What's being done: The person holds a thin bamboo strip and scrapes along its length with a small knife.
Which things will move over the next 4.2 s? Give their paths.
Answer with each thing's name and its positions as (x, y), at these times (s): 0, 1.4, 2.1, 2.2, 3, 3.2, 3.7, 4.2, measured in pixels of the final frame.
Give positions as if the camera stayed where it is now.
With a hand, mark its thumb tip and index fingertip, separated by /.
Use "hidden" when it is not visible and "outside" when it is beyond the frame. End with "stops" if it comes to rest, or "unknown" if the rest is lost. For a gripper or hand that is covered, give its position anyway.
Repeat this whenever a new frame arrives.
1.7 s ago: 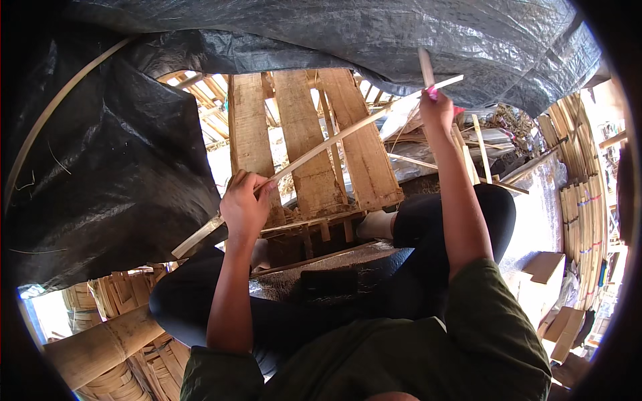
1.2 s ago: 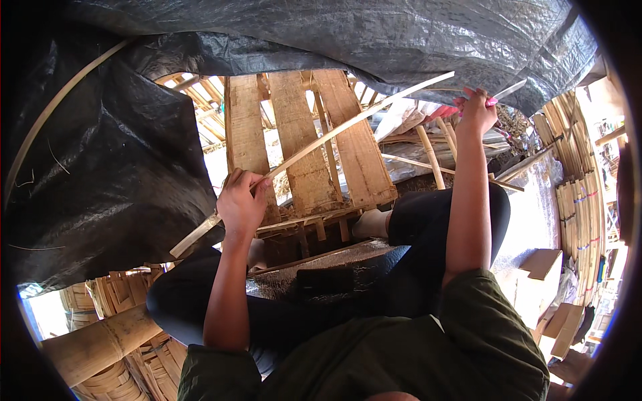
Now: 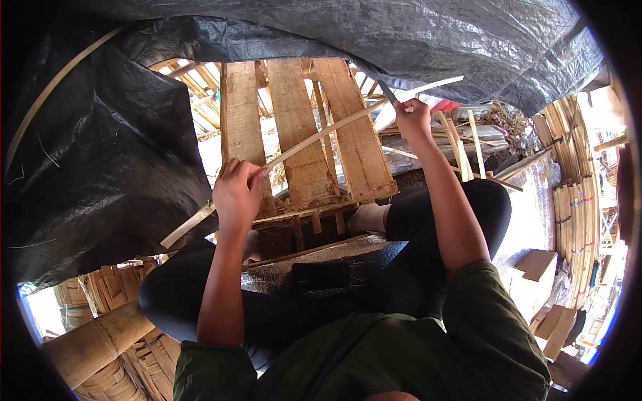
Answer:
thin bamboo strip: (311, 139) (312, 140) (297, 145) (315, 139) (313, 140) stops
small knife with pink handle: (393, 99) (406, 99) (386, 99) (410, 102) (402, 101) (418, 88) (418, 91) (416, 92)
right hand: (394, 103)/(400, 110) (406, 98)/(406, 114) (391, 102)/(392, 115) (412, 101)/(417, 109) (407, 109)/(415, 116) (410, 97)/(407, 109) (408, 98)/(407, 113) (404, 97)/(401, 111)

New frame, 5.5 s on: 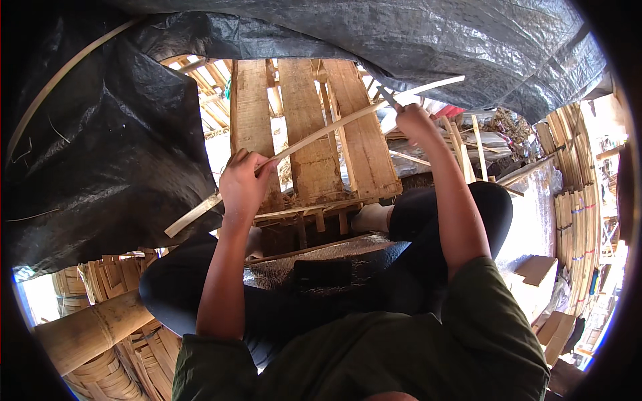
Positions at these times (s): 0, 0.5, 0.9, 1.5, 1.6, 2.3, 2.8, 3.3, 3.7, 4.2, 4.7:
small knife with pink handle: (393, 103) (384, 110) (384, 110) (376, 110) (374, 111) (383, 108) (395, 95) (391, 108) (393, 103) (380, 109) (406, 95)
left hand: (273, 163)/(262, 165) (274, 164)/(263, 165) (274, 164)/(262, 164) (274, 164)/(263, 164) (274, 164)/(262, 164) (270, 164)/(264, 162) (275, 162)/(274, 159) (287, 161)/(282, 159) (288, 161)/(278, 162) (285, 163)/(273, 164) (283, 164)/(273, 164)
right hand: (395, 101)/(400, 120) (391, 108)/(395, 130) (388, 106)/(393, 128) (379, 112)/(387, 129) (379, 111)/(386, 127) (394, 122)/(393, 124) (397, 99)/(403, 94) (395, 109)/(400, 112) (397, 107)/(401, 111) (389, 111)/(392, 113) (404, 110)/(402, 109)

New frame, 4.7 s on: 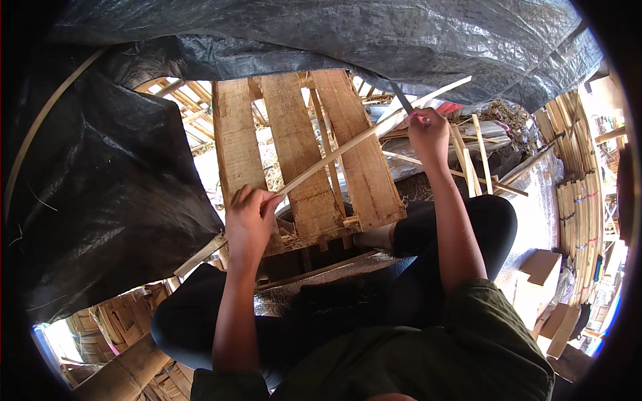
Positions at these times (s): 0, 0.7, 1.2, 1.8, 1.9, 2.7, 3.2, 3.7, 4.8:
thin bamboo strip: (322, 163) (317, 166) (316, 165) (320, 164) (318, 165) (319, 166) (309, 170) (314, 173) (319, 163)
small knife with pink handle: (407, 106) (388, 120) (397, 112) (403, 119) (392, 130) (388, 125) (367, 130) (366, 133) (396, 120)
left hand: (279, 198)/(268, 200) (279, 199)/(268, 199) (279, 196)/(266, 197) (278, 195)/(267, 196) (282, 193)/(270, 194) (283, 194)/(272, 196) (282, 190)/(273, 192) (265, 205)/(249, 210) (266, 195)/(256, 192)
right hand: (405, 124)/(403, 122) (394, 123)/(400, 129) (394, 122)/(398, 127) (391, 126)/(393, 131) (393, 126)/(396, 130) (386, 131)/(387, 135) (373, 136)/(383, 125) (376, 139)/(380, 135) (395, 123)/(397, 135)

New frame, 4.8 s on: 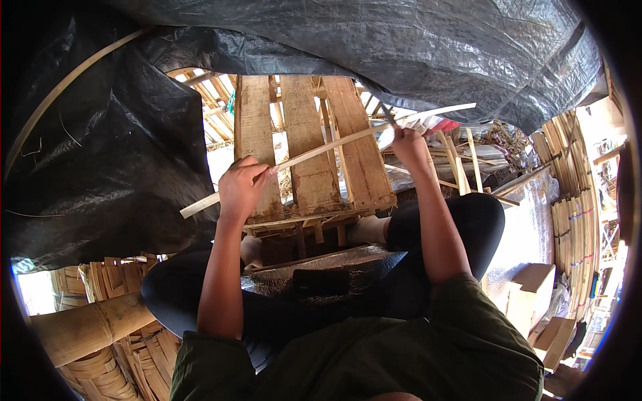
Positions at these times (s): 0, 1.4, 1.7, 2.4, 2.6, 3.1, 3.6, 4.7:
small knife with pink handle: (393, 123) (374, 129) (380, 136) (357, 135) (358, 136) (380, 131) (357, 146) (389, 122)
left hand: (274, 170)/(265, 168) (272, 175)/(258, 177) (279, 170)/(265, 174) (279, 168)/(266, 172) (281, 167)/(268, 170) (285, 166)/(271, 169) (284, 169)/(273, 171) (285, 176)/(278, 176)
right hand: (391, 126)/(393, 138) (379, 124)/(385, 139) (374, 139)/(387, 143) (367, 138)/(372, 150) (363, 140)/(367, 155) (372, 138)/(383, 147) (362, 148)/(376, 160) (381, 134)/(395, 142)

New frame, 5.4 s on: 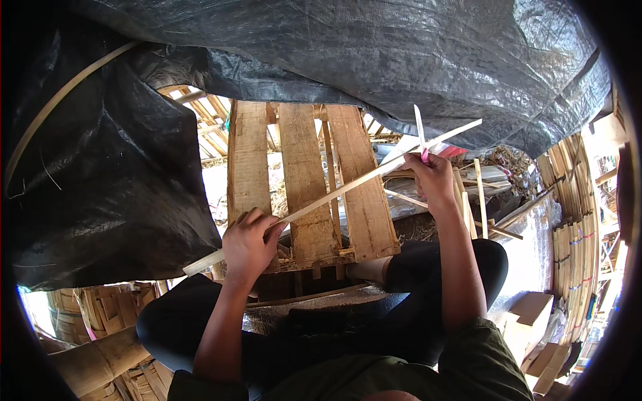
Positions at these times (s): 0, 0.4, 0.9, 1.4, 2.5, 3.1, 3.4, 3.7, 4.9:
thin bamboo strip: (333, 194) (335, 194) (334, 206) (331, 216) (343, 199) (343, 201) (343, 198) stops
small knife with pink handle: (422, 141) (414, 140) (397, 165) (400, 158) (389, 167) (396, 167) (357, 187) (373, 179) (396, 170)
left hand: (283, 225)/(275, 222) (285, 223)/(278, 222) (294, 228)/(287, 227) (278, 249)/(270, 250) (291, 229)/(279, 230) stops
right hand: (408, 158)/(410, 170) (416, 151)/(414, 158) (391, 170)/(401, 184) (395, 167)/(404, 179) (395, 169)/(400, 180) (395, 174)/(400, 188) (367, 189)/(374, 204) (379, 183)/(387, 197) (399, 173)/(407, 188)

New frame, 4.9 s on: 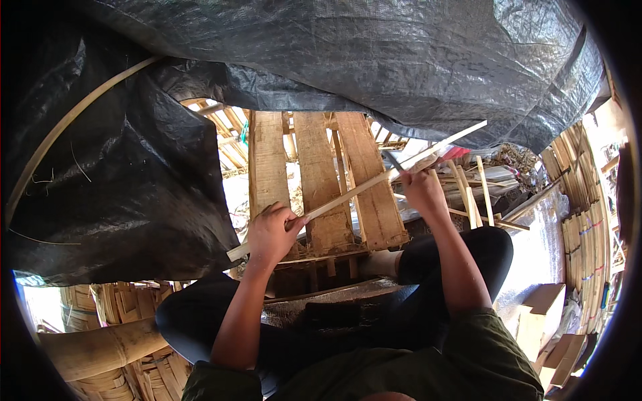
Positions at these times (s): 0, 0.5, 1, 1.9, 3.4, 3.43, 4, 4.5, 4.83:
thin bamboo strip: (354, 191) (352, 191) (350, 193) (350, 191) (351, 192) (351, 192) (349, 186) (345, 180) (344, 180)
small knife with pink handle: (399, 168) (387, 169) (394, 169) (387, 173) (397, 170) (386, 176) (392, 155) (395, 177) (371, 193)
left hand: (306, 220)/(290, 224) (305, 218)/(288, 223) (305, 219)/(289, 223) (303, 218)/(286, 224) (302, 218)/(287, 223) (302, 217)/(287, 222) (295, 212)/(282, 216) (285, 207)/(272, 211) (284, 208)/(270, 212)
right hand: (402, 171)/(410, 185) (390, 175)/(398, 188) (396, 170)/(406, 184) (396, 174)/(405, 184) (395, 175)/(403, 190) (390, 179)/(398, 193) (399, 165)/(404, 174) (398, 186)/(406, 189) (384, 195)/(391, 196)

